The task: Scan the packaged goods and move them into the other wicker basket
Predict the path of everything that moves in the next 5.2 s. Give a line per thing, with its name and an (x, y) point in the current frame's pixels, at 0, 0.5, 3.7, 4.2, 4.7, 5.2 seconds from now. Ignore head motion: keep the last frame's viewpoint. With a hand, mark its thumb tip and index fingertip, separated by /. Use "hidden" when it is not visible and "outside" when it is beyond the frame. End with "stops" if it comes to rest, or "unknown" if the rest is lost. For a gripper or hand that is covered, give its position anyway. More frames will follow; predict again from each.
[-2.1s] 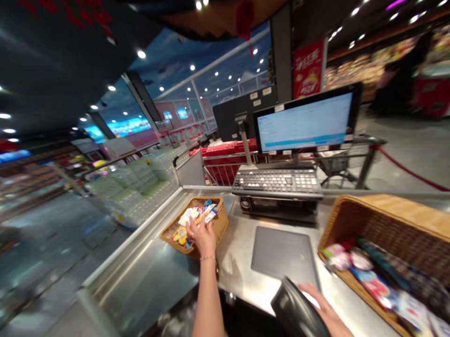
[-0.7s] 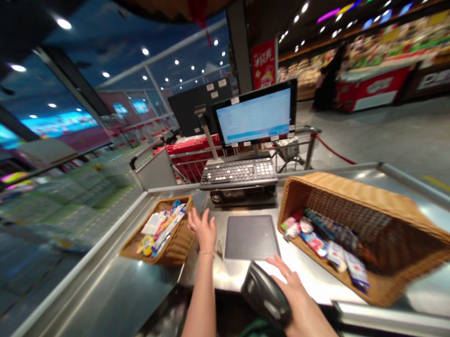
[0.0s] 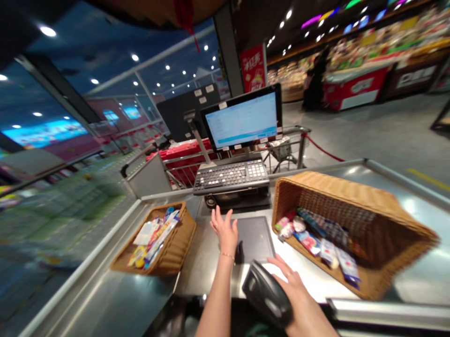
black handheld barcode scanner: (267, 294) (271, 290) hidden hidden (277, 280) (274, 280)
small white printed packet: (286, 229) (286, 229) (287, 232) (280, 233) (264, 228) (247, 226)
left hand: (232, 220)/(232, 211) (242, 221)/(242, 212) (279, 240)/(279, 235) (270, 240)/(269, 235) (256, 235)/(256, 229) (241, 234)/(241, 228)
right hand: (269, 303)/(260, 282) (275, 285)/(263, 274) unknown

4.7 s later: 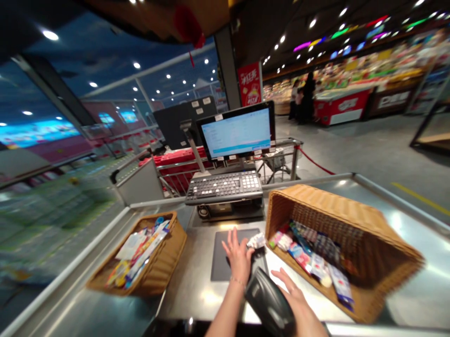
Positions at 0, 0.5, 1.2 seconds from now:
small white printed packet: (257, 242) (240, 239) (227, 241)
left hand: (249, 249)/(248, 243) (233, 248)/(233, 242) (219, 250)/(219, 243)
right hand: (274, 285)/(263, 272) (264, 318)/(261, 284) (262, 319)/(259, 284)

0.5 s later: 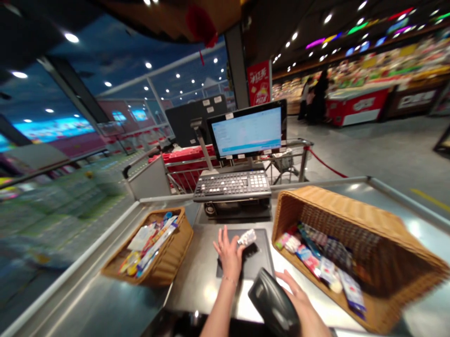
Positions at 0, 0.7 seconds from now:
small white printed packet: (247, 238) (233, 239)
left hand: (240, 246)/(239, 240) (225, 247)/(226, 240)

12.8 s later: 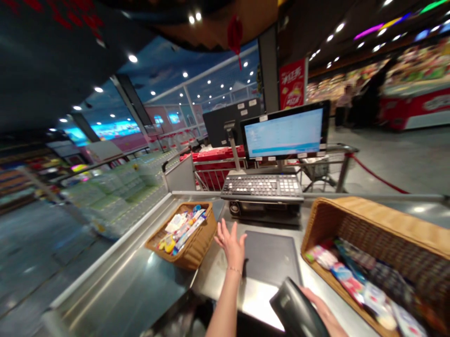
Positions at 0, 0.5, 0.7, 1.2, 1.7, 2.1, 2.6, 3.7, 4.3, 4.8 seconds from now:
black handheld barcode scanner: hidden hidden hidden (311, 322) (315, 321) (319, 318) (323, 318) (334, 314) (331, 312) (327, 315)
left hand: (241, 234)/(237, 223) (251, 235)/(247, 224) (253, 235)/(250, 223) (263, 237)/(260, 225) (275, 244)/(272, 230) (286, 252)/(285, 235) (300, 260)/(300, 246) (310, 263)/(307, 255) (301, 263)/(296, 253) (301, 264)/(298, 261)

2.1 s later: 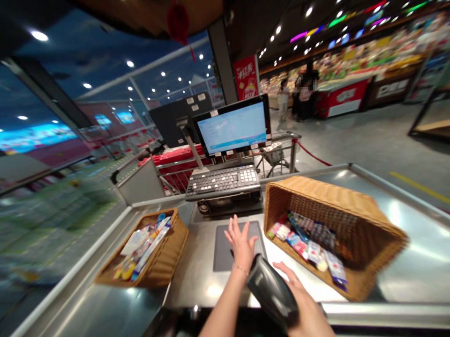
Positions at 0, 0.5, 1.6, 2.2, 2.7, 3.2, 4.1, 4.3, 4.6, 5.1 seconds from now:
black handheld barcode scanner: (273, 290) (278, 287) (285, 280) (284, 279) (281, 283) (279, 283) (272, 283) stops
pink candy stick with green end: (275, 227) (275, 227) (276, 228) (271, 233) (272, 234) (269, 232) (262, 229) (261, 227) (259, 227) (255, 225)
left hand: (251, 237)/(249, 223) (262, 241)/(262, 229) (272, 240)/(270, 234) (265, 242)/(261, 235) (265, 244)/(263, 242) (258, 242)/(259, 238) (247, 237)/(251, 235) (246, 236)/(250, 234) (244, 236)/(247, 233) (240, 236)/(243, 233)
right hand: (270, 299)/(259, 280) (279, 292)/(267, 275) (291, 266)/(282, 256) (291, 266)/(279, 256) (284, 281)/(278, 260) (280, 285)/(273, 266) (270, 290)/(259, 274) stops

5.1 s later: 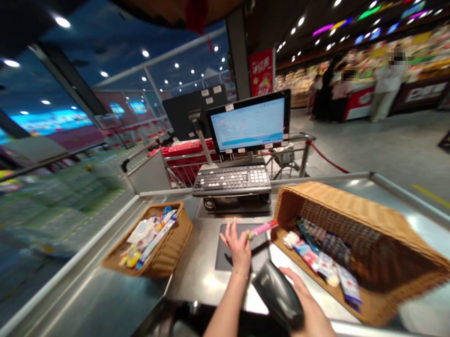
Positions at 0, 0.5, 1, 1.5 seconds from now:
pink candy stick with green end: (262, 228) (253, 226) (244, 222) (239, 221)
left hand: (245, 237)/(249, 234) (238, 236)/(243, 234) (229, 235)/(233, 232) (225, 234)/(229, 230)
right hand: (278, 301)/(268, 280) (276, 303)/(272, 276) (275, 307)/(266, 288) (273, 309)/(267, 292)

